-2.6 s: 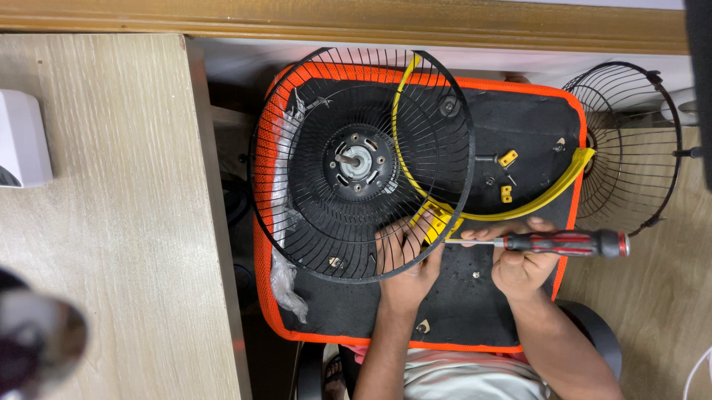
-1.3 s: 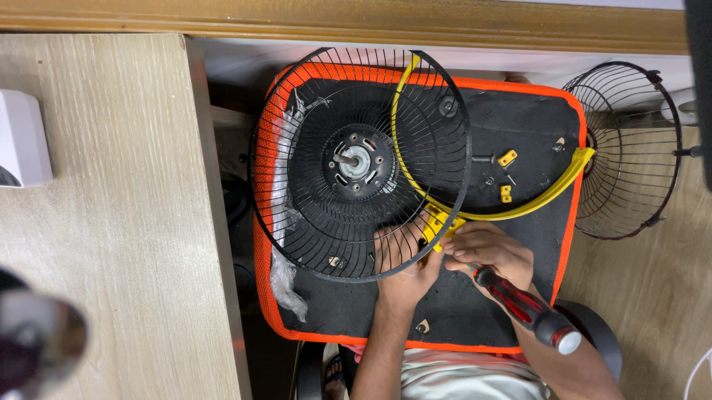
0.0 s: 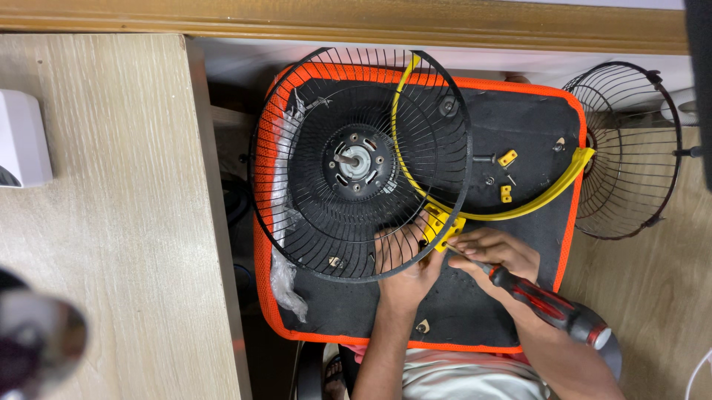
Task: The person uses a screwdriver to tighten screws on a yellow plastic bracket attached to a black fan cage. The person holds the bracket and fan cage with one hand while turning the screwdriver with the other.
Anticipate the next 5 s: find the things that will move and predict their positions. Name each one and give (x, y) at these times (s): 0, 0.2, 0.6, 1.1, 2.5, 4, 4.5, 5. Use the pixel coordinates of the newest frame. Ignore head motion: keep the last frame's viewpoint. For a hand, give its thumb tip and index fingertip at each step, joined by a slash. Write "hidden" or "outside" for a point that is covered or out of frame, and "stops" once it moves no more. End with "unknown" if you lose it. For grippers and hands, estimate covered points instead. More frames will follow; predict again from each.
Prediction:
red and black screwdriver: (534, 298) (562, 292) (475, 225) (412, 230) stops
curved yellow plastic bracket: (458, 213) (459, 213) (459, 213) (461, 213) (457, 224) stops
yellow mounting block with holes: (441, 227) (436, 226) (417, 239) (413, 243) (443, 238) (436, 230) (442, 235) (446, 242)
left hand: (445, 239)/(420, 216) (443, 238)/(415, 218) (428, 249)/(399, 230) (425, 252)/(397, 228) (449, 246)/(427, 221) (448, 235)/(420, 212) (455, 248)/(422, 220) (416, 239)/(409, 211)
right hand: (448, 266)/(471, 256) (473, 271)/(486, 259) (467, 255)/(467, 237) (464, 231)/(476, 220) (464, 238)/(467, 224) (468, 238)/(460, 224) (494, 256)/(487, 266) (436, 261)/(447, 217)

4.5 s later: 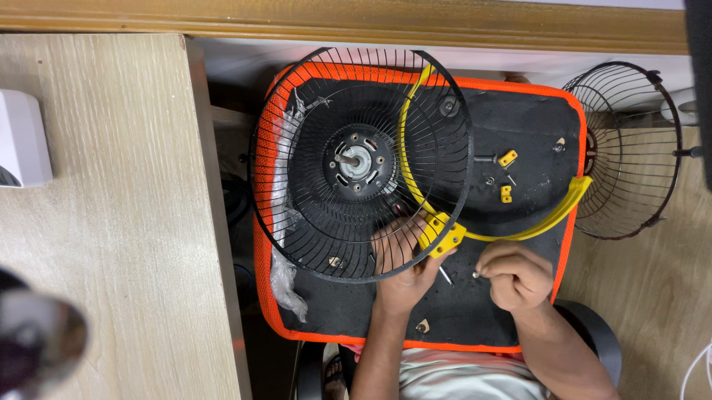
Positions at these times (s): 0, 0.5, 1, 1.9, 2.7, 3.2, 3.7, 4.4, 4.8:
left hand: (455, 248)/(422, 220) (416, 239)/(409, 211) (416, 236)/(406, 209) (422, 222)/(410, 199) (417, 223)/(408, 213) (427, 239)/(419, 219) (456, 256)/(430, 227) (444, 257)/(426, 225) (414, 239)/(404, 213)
right hand: (493, 256)/(487, 266) (436, 261)/(447, 217) (433, 254)/(450, 215) (434, 253)/(455, 209) (432, 253)/(451, 213) (435, 248)/(448, 216) (466, 264)/(455, 214) (439, 257)/(449, 214) (439, 261)/(450, 213)

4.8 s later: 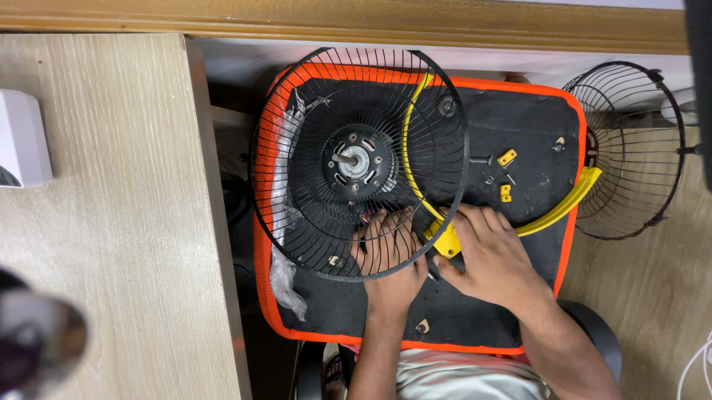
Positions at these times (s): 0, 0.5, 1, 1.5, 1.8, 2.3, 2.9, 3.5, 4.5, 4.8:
yellow mounting block with holes: (445, 239) (445, 239) (452, 241) (455, 242) (453, 243) (459, 245) (456, 245) (451, 241) stops
left hand: (415, 238)/(404, 213) (412, 241)/(416, 223) (431, 240)/(427, 239) (446, 237)/(440, 236) (434, 238)/(435, 235) (453, 239)/(452, 234) (449, 237)/(453, 232) (449, 233)/(444, 224) (444, 234)/(439, 228) (418, 227)/(410, 221)
right hand: (439, 260)/(450, 213) (439, 261)/(450, 211) (468, 245)/(464, 210) (461, 245)/(463, 227) (469, 237)/(466, 224) (467, 236)/(467, 219) (465, 235)/(464, 219) (458, 234)/(458, 219) stops

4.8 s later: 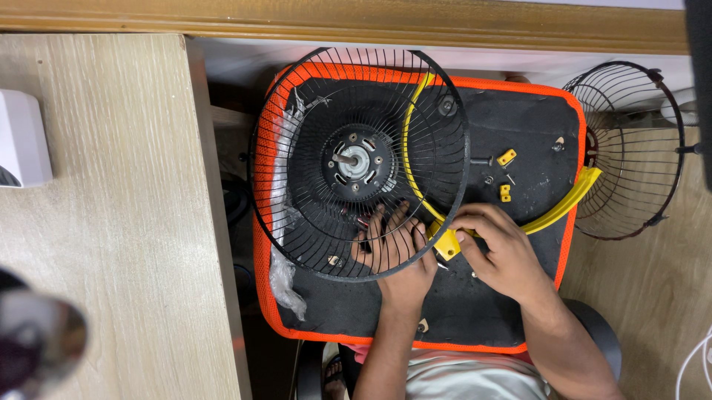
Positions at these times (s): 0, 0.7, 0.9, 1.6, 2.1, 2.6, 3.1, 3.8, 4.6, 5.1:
red and black screwdriver: (389, 236) (398, 247) (400, 247) (431, 257) (444, 230) (504, 194) (548, 187) (547, 238) (538, 260) (528, 276)
left hand: (418, 227)/(410, 221) (419, 242)/(412, 239) (421, 243)/(412, 236) (467, 293)/(455, 287) (476, 279)/(468, 268) (439, 242)/(434, 240) (424, 246)/(428, 236) (462, 248)/(430, 232) (463, 249)/(430, 235) (463, 249)/(429, 242)
right hand: (458, 236)/(455, 223) (457, 234)/(454, 223) (453, 238)/(454, 223) (459, 259)/(451, 222) (457, 273)/(454, 244) (499, 226)/(491, 235) (505, 223)/(502, 221) (491, 249)/(493, 236) (486, 266)/(484, 242) (478, 269)/(479, 252)

